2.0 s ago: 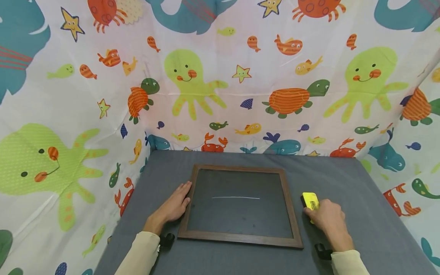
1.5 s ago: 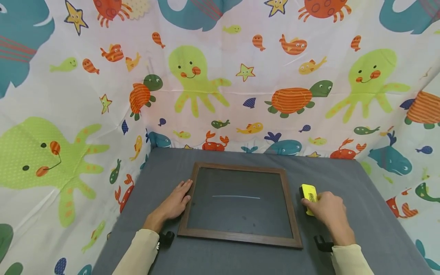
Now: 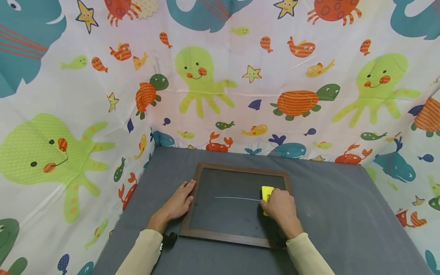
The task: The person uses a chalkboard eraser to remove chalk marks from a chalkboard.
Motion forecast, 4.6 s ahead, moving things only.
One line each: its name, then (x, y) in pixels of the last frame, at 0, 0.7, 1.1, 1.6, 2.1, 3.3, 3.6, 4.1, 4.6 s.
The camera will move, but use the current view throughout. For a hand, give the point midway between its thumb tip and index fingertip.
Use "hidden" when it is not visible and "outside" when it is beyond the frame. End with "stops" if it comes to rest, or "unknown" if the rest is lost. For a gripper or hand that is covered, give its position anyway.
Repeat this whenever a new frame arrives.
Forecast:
yellow chalkboard eraser: (268, 201) (246, 199) (235, 197) (220, 195) (214, 194) (249, 197) (264, 199) (279, 202) (277, 201)
right hand: (269, 200) (246, 197) (234, 195) (220, 192) (214, 192) (250, 195) (265, 197) (280, 199) (276, 199)

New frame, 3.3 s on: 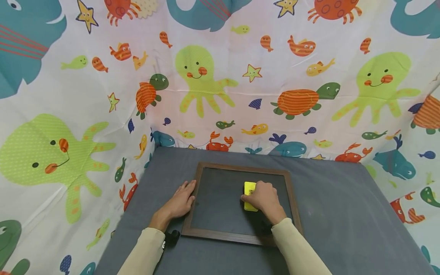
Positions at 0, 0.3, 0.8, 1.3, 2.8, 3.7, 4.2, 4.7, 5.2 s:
yellow chalkboard eraser: (250, 196) (265, 198) (280, 201) (278, 200) (227, 196) (214, 195) (223, 195) (251, 197) (273, 200)
right hand: (251, 194) (266, 196) (281, 198) (277, 198) (228, 194) (215, 191) (224, 191) (252, 194) (273, 198)

